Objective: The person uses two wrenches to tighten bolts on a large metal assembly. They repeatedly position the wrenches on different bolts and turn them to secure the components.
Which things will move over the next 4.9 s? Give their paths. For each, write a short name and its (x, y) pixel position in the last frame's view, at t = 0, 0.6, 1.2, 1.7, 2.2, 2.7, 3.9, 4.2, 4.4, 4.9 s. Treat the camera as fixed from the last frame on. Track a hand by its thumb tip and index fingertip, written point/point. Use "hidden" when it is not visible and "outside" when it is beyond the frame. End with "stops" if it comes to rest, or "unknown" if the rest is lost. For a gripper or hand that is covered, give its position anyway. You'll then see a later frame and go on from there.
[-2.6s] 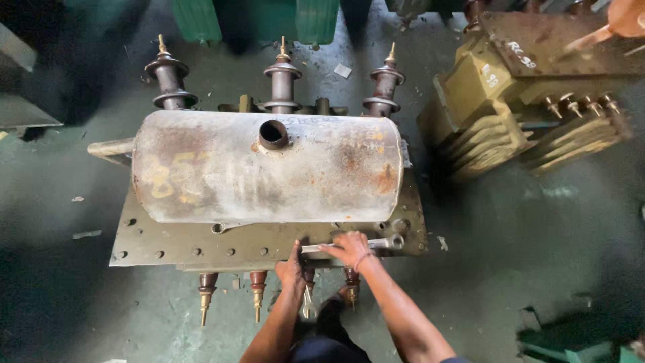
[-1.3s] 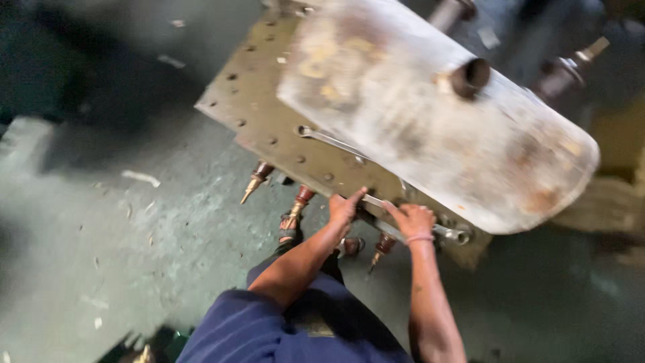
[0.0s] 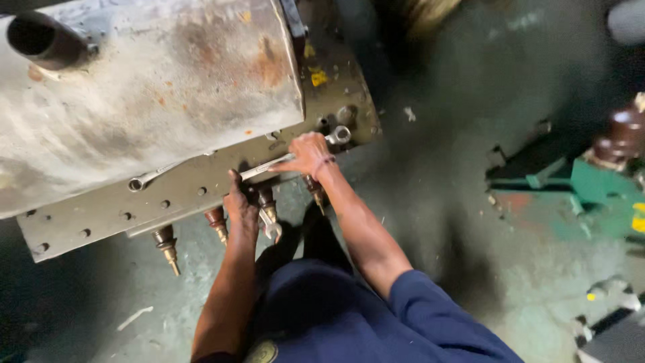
long ring wrench: (294, 156) (321, 162) (352, 25) outside (321, 129) (311, 189) (375, 89) (382, 17) (355, 112) (319, 176)
small open-end wrench: (263, 215) (260, 229) (245, 233) (252, 227) (258, 222) (264, 216) (246, 236) (243, 235) (239, 234) (245, 230)
left hand: (230, 170)/(239, 169) (218, 186)/(223, 183) (204, 188)/(209, 191) (207, 184)/(208, 189) (204, 169)/(212, 185) (215, 171)/(225, 178) (199, 186)/(205, 191) (203, 190)/(206, 193) (204, 192)/(207, 193) (196, 193)/(213, 184)
right hand: (274, 179)/(297, 161) (322, 149)/(336, 154) (349, 11)/(358, 36) outside (320, 124)/(338, 137) (308, 193)/(316, 192) (376, 80)/(384, 104) (388, 25)/(388, 57) (366, 110)/(367, 134) (312, 176)/(330, 183)

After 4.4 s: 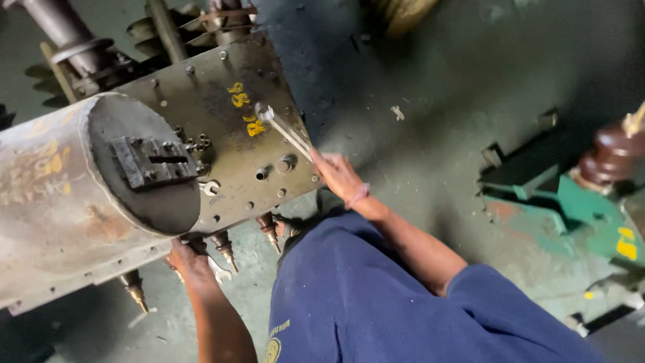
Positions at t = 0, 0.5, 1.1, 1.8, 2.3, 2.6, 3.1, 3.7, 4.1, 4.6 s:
long ring wrench: (307, 151) (280, 212) (215, 198) (205, 196) (210, 213) (207, 204) (203, 225) (196, 193) stops
small open-end wrench: (211, 263) (216, 259) (220, 255) (210, 267) (202, 272) (197, 264) (180, 252) (197, 264) (196, 264) (177, 256)
left hand: (172, 227)/(177, 226) (163, 230)/(182, 216) (174, 224)/(190, 216) (166, 237)/(186, 225) (154, 237)/(175, 229) (147, 226)/(174, 215) (134, 212)/(160, 213) (146, 231)/(176, 217) (145, 230)/(171, 218) (136, 207)/(159, 200)
right hand: (319, 150)/(323, 173) (271, 214)/(293, 215) (194, 221)/(216, 190) (191, 220)/(200, 190) (197, 235)/(206, 207) (201, 233)/(209, 202) (206, 235)/(212, 221) (196, 224)/(196, 185) (200, 223)/(203, 198) (198, 232)/(202, 197)

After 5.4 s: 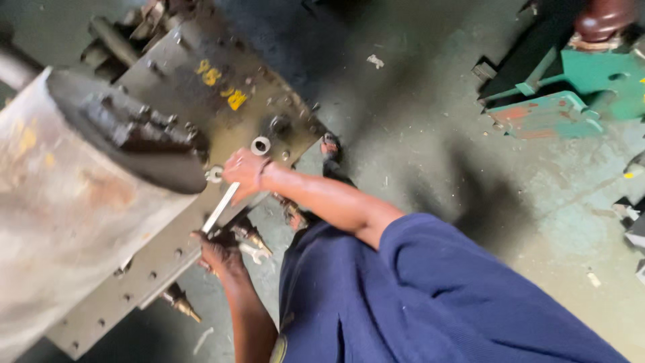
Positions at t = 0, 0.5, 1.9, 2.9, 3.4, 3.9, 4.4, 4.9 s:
long ring wrench: (234, 188) (380, 181) (410, 87) (284, 155) (299, 193) (278, 167) (254, 140) (277, 161)
small open-end wrench: (245, 248) (250, 240) (255, 219) (277, 217) (288, 215) (279, 213) (284, 210) (284, 208)
left hand: (192, 232)/(204, 216) (228, 229)/(213, 219) (242, 206)/(233, 206) (237, 196)/(245, 192) (242, 203)/(247, 199) (234, 204)/(237, 199) (232, 199)/(236, 196) (230, 199)/(233, 195)
right hand: (237, 206)/(242, 179) (365, 185)/(385, 195) (401, 94)/(425, 98) (276, 161)/(294, 150) (266, 186)/(282, 179) (258, 189)/(271, 174) (255, 185)/(275, 164) (254, 185)/(259, 174)

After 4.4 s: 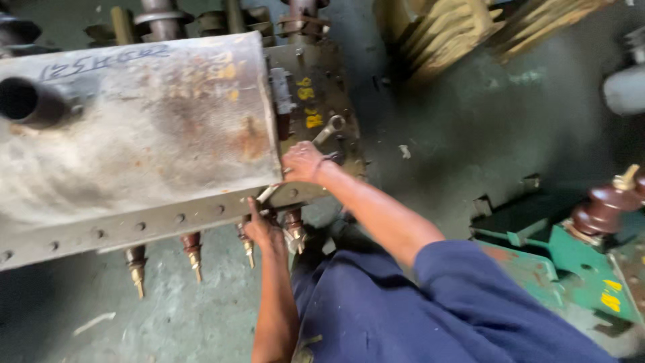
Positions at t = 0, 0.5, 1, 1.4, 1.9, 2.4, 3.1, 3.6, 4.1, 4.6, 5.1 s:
long ring wrench: (299, 161) (310, 190) (306, 217) (310, 208) (304, 166) (313, 181) (301, 168) (310, 225) (311, 209) (312, 161) (324, 190)
right hand: (278, 198)/(303, 190) (281, 198)/(288, 191) (282, 202)/(295, 198) (282, 197)/(302, 196) (278, 195)/(291, 192) (281, 200)/(299, 197) (278, 193)/(299, 191) (278, 204)/(299, 207) (284, 207)/(301, 203) (282, 200)/(302, 193) (286, 198)/(302, 190)

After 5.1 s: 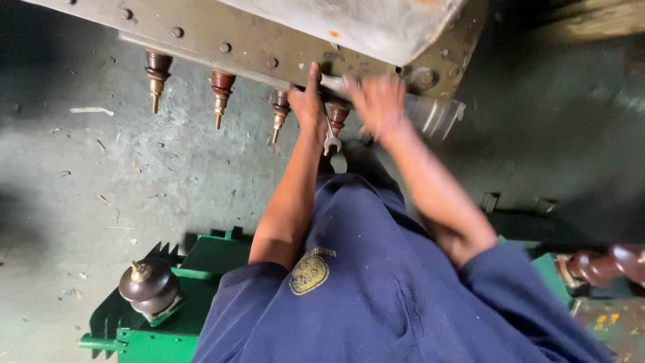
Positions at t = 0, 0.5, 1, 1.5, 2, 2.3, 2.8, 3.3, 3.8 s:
long ring wrench: (388, 101) (352, 134) (375, 99) (397, 48) (408, 35) (397, 36) (393, 77) (375, 106) (393, 44)
small open-end wrench: (329, 127) (329, 128) (325, 121) (332, 121) (344, 116) (343, 122) (342, 123) (341, 123) (330, 123)
left hand: (313, 66)/(307, 62) (310, 63)/(306, 61) (308, 61)/(309, 58) (319, 63)/(309, 57) (313, 51)/(319, 52) (324, 45)/(314, 49) (319, 45)/(310, 46) (317, 50)/(308, 50) (307, 64)/(304, 61)
right hand: (345, 87)/(363, 87) (346, 95)/(360, 105) (340, 83)/(355, 86) (350, 71)/(368, 73) (358, 45)/(383, 45) (347, 57)/(374, 57) (350, 65)/(370, 75) (348, 76)/(363, 73) (401, 24)/(424, 14)

